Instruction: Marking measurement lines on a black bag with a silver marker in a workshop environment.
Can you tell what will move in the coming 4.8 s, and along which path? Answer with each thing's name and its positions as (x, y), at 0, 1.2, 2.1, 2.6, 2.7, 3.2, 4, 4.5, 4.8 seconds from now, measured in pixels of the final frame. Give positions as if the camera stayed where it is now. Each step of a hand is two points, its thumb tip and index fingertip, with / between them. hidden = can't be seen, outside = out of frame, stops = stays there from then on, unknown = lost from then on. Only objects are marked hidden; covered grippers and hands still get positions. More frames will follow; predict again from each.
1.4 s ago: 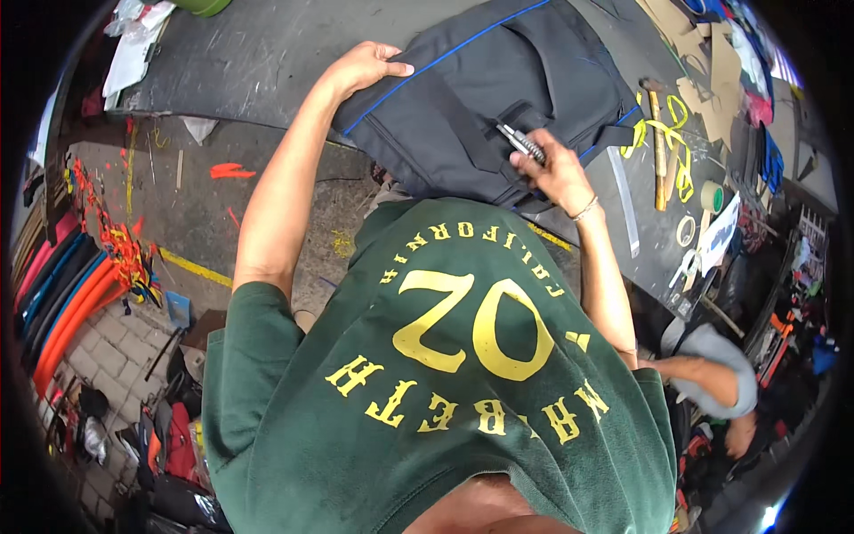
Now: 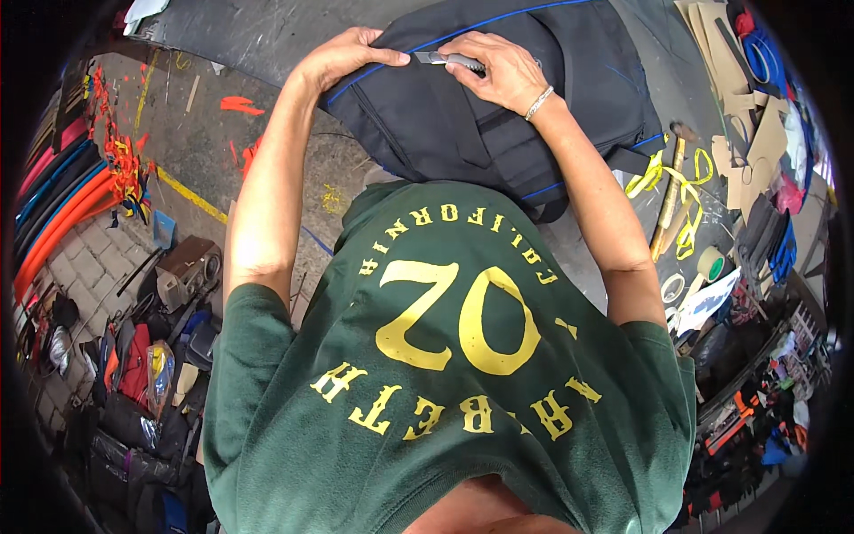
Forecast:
right hand: (457, 67)/(452, 51) (447, 62)/(442, 47) (449, 61)/(447, 45) (460, 59)/(459, 47) (463, 58)/(464, 46) (443, 62)/(435, 51) (441, 62)/(434, 48) (440, 64)/(437, 52) (444, 69)/(438, 55)

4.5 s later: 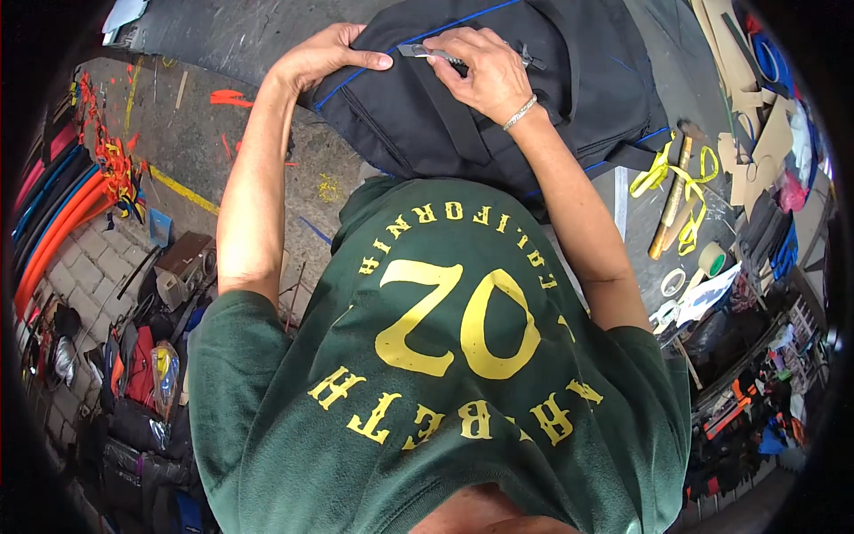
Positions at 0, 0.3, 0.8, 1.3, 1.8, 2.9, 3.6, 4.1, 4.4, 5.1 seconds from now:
left hand: (393, 69)/(402, 51) (396, 67)/(403, 50) (395, 68)/(402, 50) (392, 66)/(397, 43) (386, 70)/(391, 55) (383, 72)/(390, 59) (385, 72)/(392, 55) (383, 67)/(390, 57) (382, 68)/(389, 57) (385, 66)/(371, 41)
right hand: (438, 59)/(434, 46) (442, 64)/(435, 50) (436, 60)/(432, 43) (432, 65)/(427, 49) (421, 66)/(425, 51) (415, 65)/(423, 50) stops

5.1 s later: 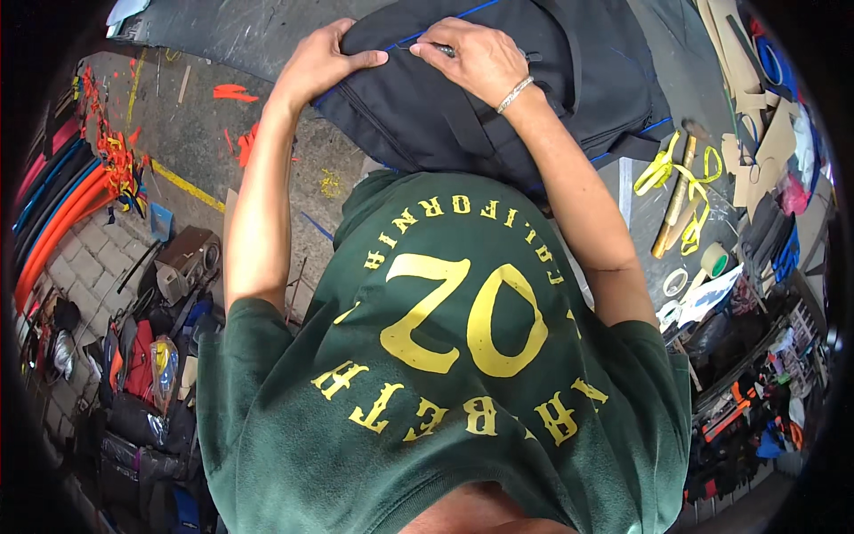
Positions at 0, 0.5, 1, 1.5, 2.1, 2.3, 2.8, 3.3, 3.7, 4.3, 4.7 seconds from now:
left hand: (391, 58)/(377, 34) (399, 51)/(392, 40) (401, 51)/(389, 46) (393, 43)/(382, 44) (398, 47)/(390, 38) (399, 49)/(393, 41) (396, 50)/(390, 44) stops

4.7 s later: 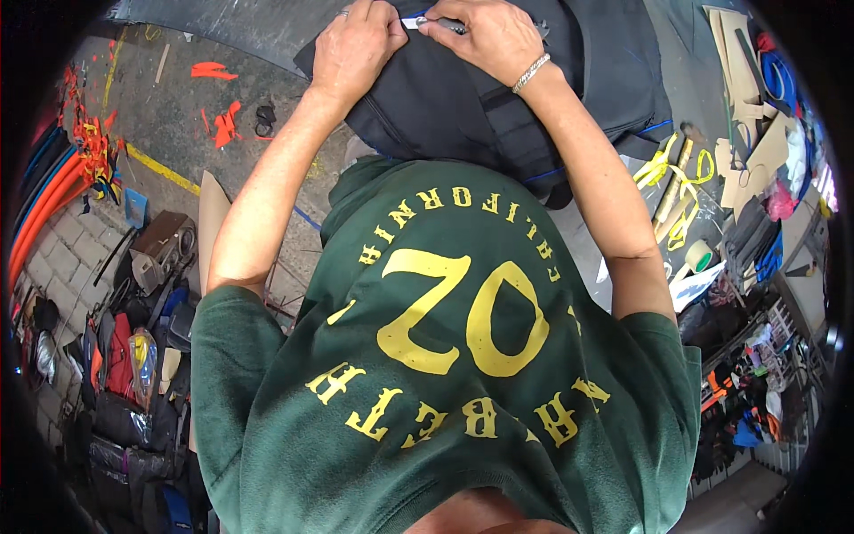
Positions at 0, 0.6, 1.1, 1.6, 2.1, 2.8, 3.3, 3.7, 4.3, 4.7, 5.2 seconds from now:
black bag with blue piping: (491, 77) (490, 78) (490, 76) (495, 77) (501, 77) (508, 80) (493, 70) (492, 80) stops
silver utility knife with red end: (454, 25) (453, 32) (489, 20) (480, 23) (481, 20) (477, 18) (448, 31) (473, 20) (461, 28) (464, 19) (497, 17)
left hand: (395, 22)/(387, 21) (396, 22)/(387, 19) (411, 21)/(399, 15) (430, 6)/(415, 3) (434, 4)/outside outside (401, 7)/outside (397, 40)/(391, 26) (397, 49)/(410, 35) (398, 56)/(422, 37) (398, 57)/(423, 42)
right hand: (433, 27)/(448, 21) (436, 30)/(447, 27) (471, 14)/(483, 12) (465, 20)/(474, 14) (467, 15)/(476, 8) (466, 18)/(476, 13) (440, 40)/(452, 23) (459, 25)/(476, 4) (448, 36)/(447, 24) (448, 28)/(452, 15) (476, 11)/(486, 9)

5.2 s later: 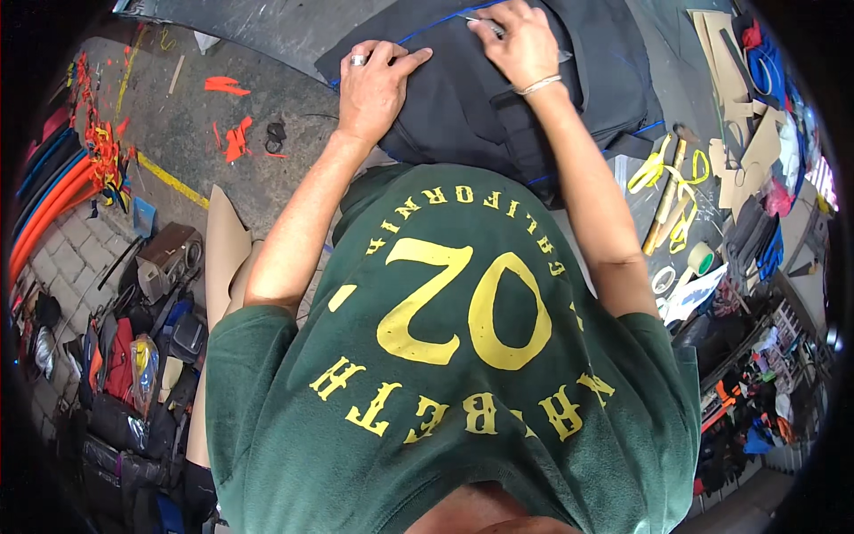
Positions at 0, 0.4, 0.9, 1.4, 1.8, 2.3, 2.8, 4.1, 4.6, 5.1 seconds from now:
black bag with blue piping: (494, 88) (502, 86) (515, 87) (502, 85) (508, 94) (502, 94) stops
silver utility knife with red end: (498, 29) (472, 64) (468, 73) (474, 52) (456, 67) (430, 81) (428, 80) (429, 84) (429, 81) (422, 82)
left hand: (409, 67)/(432, 53) (434, 18)/(430, 10) outside (449, 27)/(418, 13) (426, 20)/(418, 24) (427, 22)/(422, 26) (432, 24)/(427, 27) (421, 29)/(419, 29) stops
right hand: (479, 25)/(488, 23) (459, 63)/(464, 44) (462, 73)/(451, 45) (465, 16)/(470, 18) (445, 35)/(459, 37) (437, 40)/(451, 40) (439, 41)/(453, 43) (434, 45)/(445, 52) stops

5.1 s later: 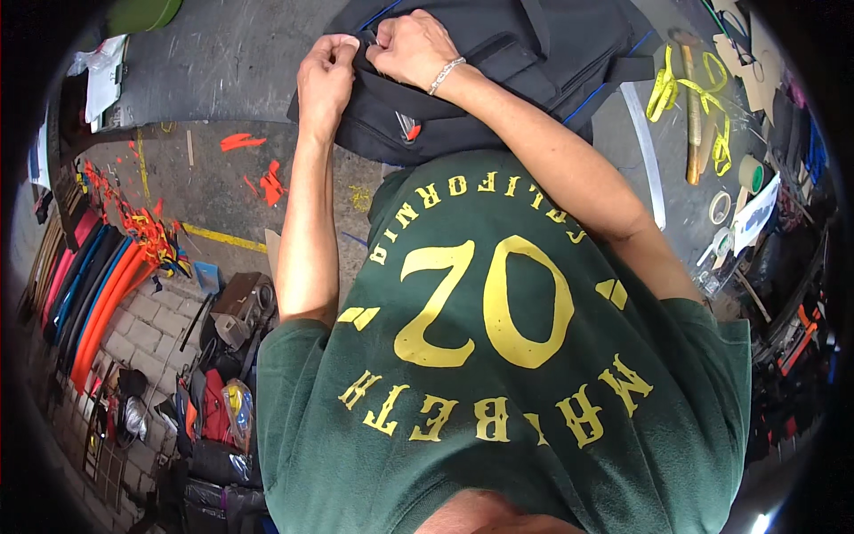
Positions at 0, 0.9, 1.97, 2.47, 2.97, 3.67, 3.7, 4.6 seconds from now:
silver utility knife with red end: (392, 85) (385, 88) (387, 91) (387, 92) (384, 92) (381, 96) stops
left hand: (359, 41)/(360, 42) (355, 42)/(357, 45) (355, 40)/(342, 41) (346, 44)/(343, 46) (338, 49)/(344, 51) stops
right hand: (378, 45)/(394, 45) (378, 50)/(391, 58) (382, 44)/(399, 48) (373, 54)/(387, 57) (378, 51)/(393, 55) (366, 61)/(383, 68) (364, 63)/(381, 70) (366, 66)/(379, 61)

